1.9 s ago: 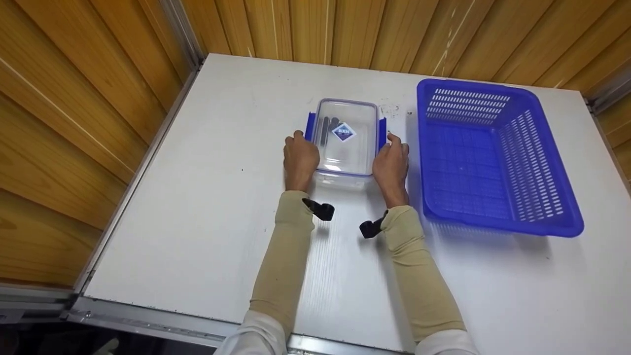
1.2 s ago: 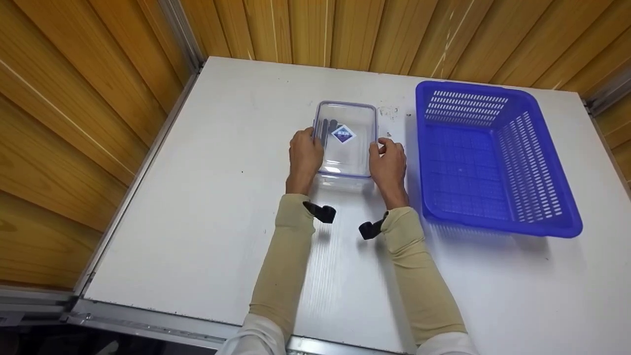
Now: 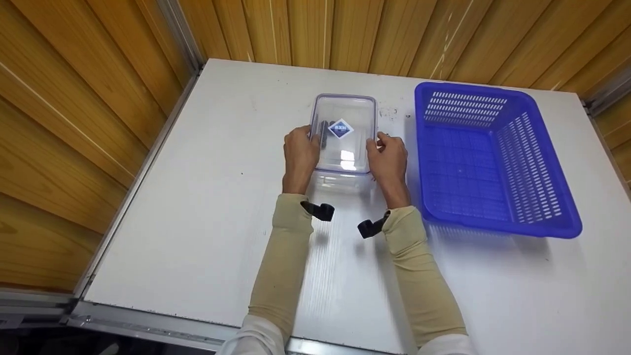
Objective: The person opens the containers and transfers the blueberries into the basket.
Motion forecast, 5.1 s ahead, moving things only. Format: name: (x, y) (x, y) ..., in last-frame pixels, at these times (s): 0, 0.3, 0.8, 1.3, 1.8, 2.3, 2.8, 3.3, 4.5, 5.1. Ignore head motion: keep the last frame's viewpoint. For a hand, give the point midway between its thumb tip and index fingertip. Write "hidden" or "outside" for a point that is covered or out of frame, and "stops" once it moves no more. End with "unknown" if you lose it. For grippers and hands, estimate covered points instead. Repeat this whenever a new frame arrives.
clear plastic lid with blue rim and diamond label: (343, 133) (338, 130) (326, 126) (316, 124) (297, 124) (284, 126) (273, 132) (266, 138) (257, 153) (260, 156)
left hand: (321, 133) (314, 130) (300, 128) (290, 127) (272, 127) (260, 131) (253, 136) (247, 140) (246, 154) (248, 159)
right hand: (379, 139) (372, 137) (360, 137) (349, 137) (326, 140) (310, 148) (300, 155) (291, 162) (280, 176) (282, 178)

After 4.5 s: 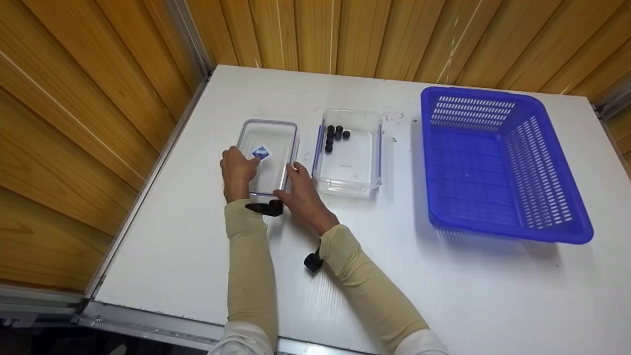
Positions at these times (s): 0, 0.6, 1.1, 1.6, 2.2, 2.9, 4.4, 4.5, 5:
left hand: (253, 158) (255, 163) (255, 163) (256, 163) (255, 163) (251, 159) (326, 152) stops
right hand: (286, 180) (289, 182) (289, 183) (289, 184) (289, 184) (284, 176) (343, 134) (342, 135) (336, 146)

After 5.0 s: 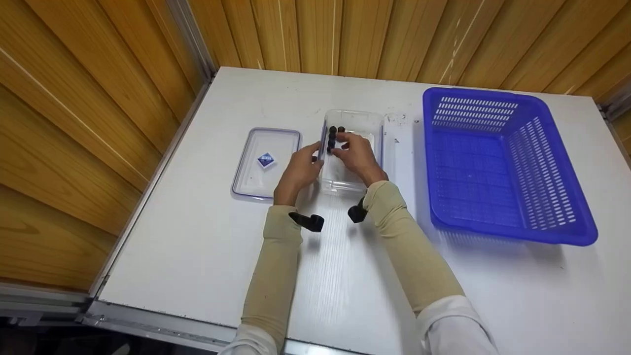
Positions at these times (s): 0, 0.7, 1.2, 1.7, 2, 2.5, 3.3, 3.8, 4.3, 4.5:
dark blueberry: (330, 149) (329, 151) (329, 153) (330, 153) (330, 152) (331, 148) (343, 123) (372, 106) (402, 99) hidden
right hand: (338, 147) (334, 156) (334, 156) (334, 157) (335, 156) (337, 151) (349, 126) (378, 109) (409, 102) unknown

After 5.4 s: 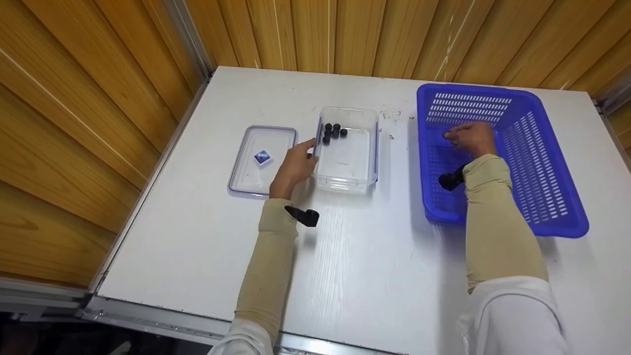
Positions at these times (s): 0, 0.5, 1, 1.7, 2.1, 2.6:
dark blueberry: (445, 136) (442, 148) (442, 149) (428, 145) stops
right hand: (453, 137) (451, 152) (451, 153) (452, 152) (452, 139) (444, 111)

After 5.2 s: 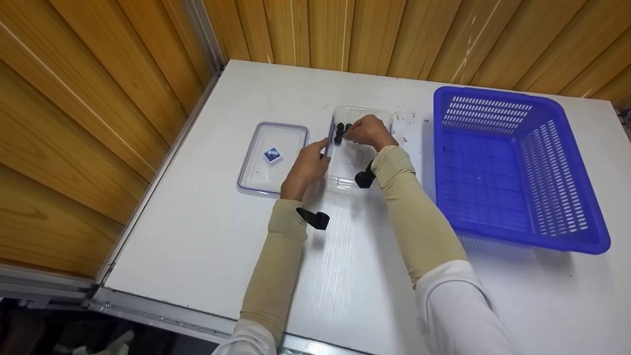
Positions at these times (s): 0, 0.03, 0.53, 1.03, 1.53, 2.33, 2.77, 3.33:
dark blueberry: (337, 140) (337, 140) (337, 140) (335, 148) (334, 156) (340, 148) (349, 138) (364, 124)
right hand: (351, 139) (350, 139) (347, 144) (345, 148) (341, 156) (347, 148) (356, 139) (372, 125)

